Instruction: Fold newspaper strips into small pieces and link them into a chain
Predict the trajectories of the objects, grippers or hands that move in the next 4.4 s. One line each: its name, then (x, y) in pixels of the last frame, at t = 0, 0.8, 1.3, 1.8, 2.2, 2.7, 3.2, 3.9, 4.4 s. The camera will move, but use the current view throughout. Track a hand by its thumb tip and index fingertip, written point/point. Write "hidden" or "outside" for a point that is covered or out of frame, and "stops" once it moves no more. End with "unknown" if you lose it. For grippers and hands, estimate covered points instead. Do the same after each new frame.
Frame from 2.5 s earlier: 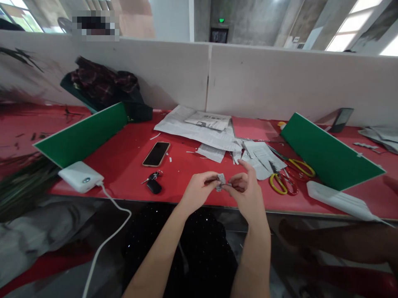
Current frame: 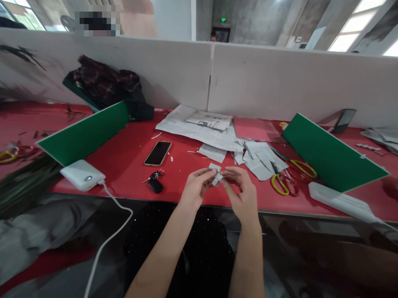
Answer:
folded newspaper chain: (216, 175) (221, 172) (232, 173) (234, 180) (234, 180) (207, 177) (193, 175) stops
folded newspaper strip: hidden hidden (264, 167) (264, 167) (264, 167) (257, 166) (248, 172) (238, 190) (233, 193)
left hand: (218, 170)/(217, 170) (221, 173)/(217, 164) (224, 176)/(223, 174) (223, 177)/(222, 178) (222, 175)/(222, 176) (204, 175)/(204, 177) (211, 178)/(212, 171) (217, 183)/(221, 178) (224, 188)/(228, 176)
right hand: (225, 180)/(226, 169) (233, 174)/(239, 171) (230, 175)/(236, 174) (226, 179)/(229, 175) (227, 178)/(227, 175) (255, 174)/(262, 166) (248, 190)/(247, 182) (252, 208)/(245, 203) (246, 212)/(238, 209)

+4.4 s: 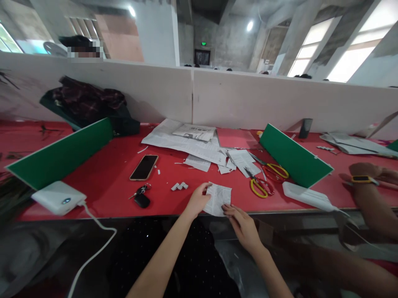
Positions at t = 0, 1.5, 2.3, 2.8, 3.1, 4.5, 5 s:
folded newspaper strip: (218, 199) (213, 182) (215, 184) (218, 185) stops
small yellow and red scissors: (257, 184) (259, 177) (236, 183) stops
left hand: (210, 196)/(213, 185) (202, 181)/(204, 172) (204, 183)/(207, 174) (207, 184)/(211, 176) stops
right hand: (230, 217)/(223, 215) (263, 178)/(268, 179) (236, 189)/(235, 189) (231, 185)/(230, 184) (231, 184)/(231, 185) (230, 184)/(234, 189) (231, 184)/(235, 188)

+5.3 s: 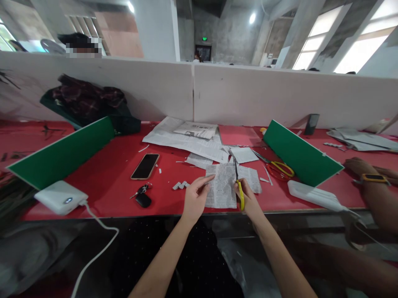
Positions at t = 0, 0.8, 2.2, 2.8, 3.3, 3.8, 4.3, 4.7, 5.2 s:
folded newspaper strip: (221, 186) (219, 185) (213, 192) (215, 191) (214, 186) (210, 183) (213, 186) (221, 201) (221, 187)
small yellow and red scissors: (238, 183) (238, 183) (273, 178) (241, 175) (260, 172) (247, 182) (256, 176) (261, 178) (261, 178)
newspaper offcut: hidden hidden (224, 180) (227, 182) (242, 172) (282, 170) stops
left hand: (210, 184)/(215, 176) (208, 183)/(212, 175) (204, 187)/(209, 175) (205, 189)/(212, 177) (203, 187)/(208, 175) (199, 185)/(205, 173) (204, 186)/(204, 171) (210, 196)/(212, 174) (205, 182)/(202, 171)
right hand: (234, 182)/(237, 187) (233, 183)/(236, 188) (268, 174)/(267, 179) (239, 181)/(242, 174) (254, 174)/(260, 170) (251, 188)/(250, 181) (254, 175)/(261, 171) (235, 175)/(232, 166) (231, 181)/(230, 177)

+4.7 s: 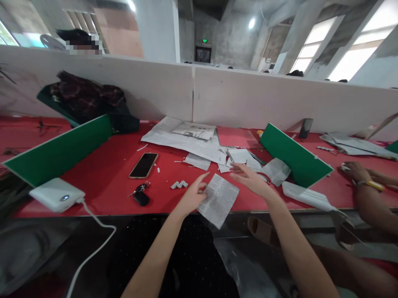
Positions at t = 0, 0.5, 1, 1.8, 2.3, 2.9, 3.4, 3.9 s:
folded newspaper strip: (218, 200) (218, 186) (219, 192) (218, 192) (224, 191) (229, 189) (229, 190) (234, 190)
left hand: (208, 195)/(210, 173) (203, 182)/(200, 171) (206, 184)/(202, 173) (209, 184)/(204, 175) (211, 185)/(210, 177) (205, 187)/(206, 179) (208, 187)/(207, 179) (207, 181)/(208, 180)
right hand: (232, 175)/(230, 166) (228, 181)/(228, 178) (232, 190)/(231, 184) (231, 201)/(228, 183) (241, 189)/(237, 185) (244, 201)/(247, 189) (222, 211)/(217, 203) (223, 206)/(231, 210)

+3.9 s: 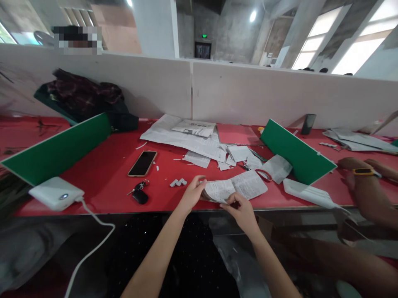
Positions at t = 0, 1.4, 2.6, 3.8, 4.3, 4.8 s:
folded newspaper strip: (234, 188) (233, 193) (244, 199) (241, 205) (226, 213) (217, 226)
left hand: (206, 179)/(207, 178) (202, 185)/(204, 177) (209, 188)/(211, 175) (211, 215)/(218, 199) (216, 197)/(216, 201) (220, 206)/(215, 213)
right hand: (222, 204)/(230, 208) (251, 208)/(243, 222) (245, 208)/(240, 211) (249, 211)/(249, 214) (236, 216)/(236, 222) (229, 217)/(224, 210)

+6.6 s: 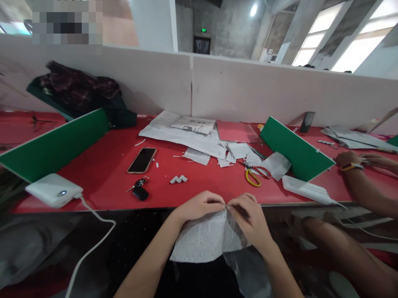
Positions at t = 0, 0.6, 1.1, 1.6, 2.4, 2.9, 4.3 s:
folded newspaper strip: (218, 234) (226, 223) (224, 212) (219, 197) stops
large yellow and red scissors: hidden hidden hidden (258, 155) (287, 124) (216, 148) (268, 240)
left hand: (225, 207)/(226, 214) (222, 213)/(216, 214) (209, 194)/(210, 197) (199, 183)/(200, 186) (198, 182)/(200, 184) (200, 171)/(201, 159) (198, 188)/(198, 187)
right hand: (231, 206)/(229, 211) (232, 202)/(230, 205) (245, 201)/(248, 207) (260, 155)/(264, 155) (289, 122)/(289, 119) (221, 131)/(214, 135) (256, 258)/(258, 230)

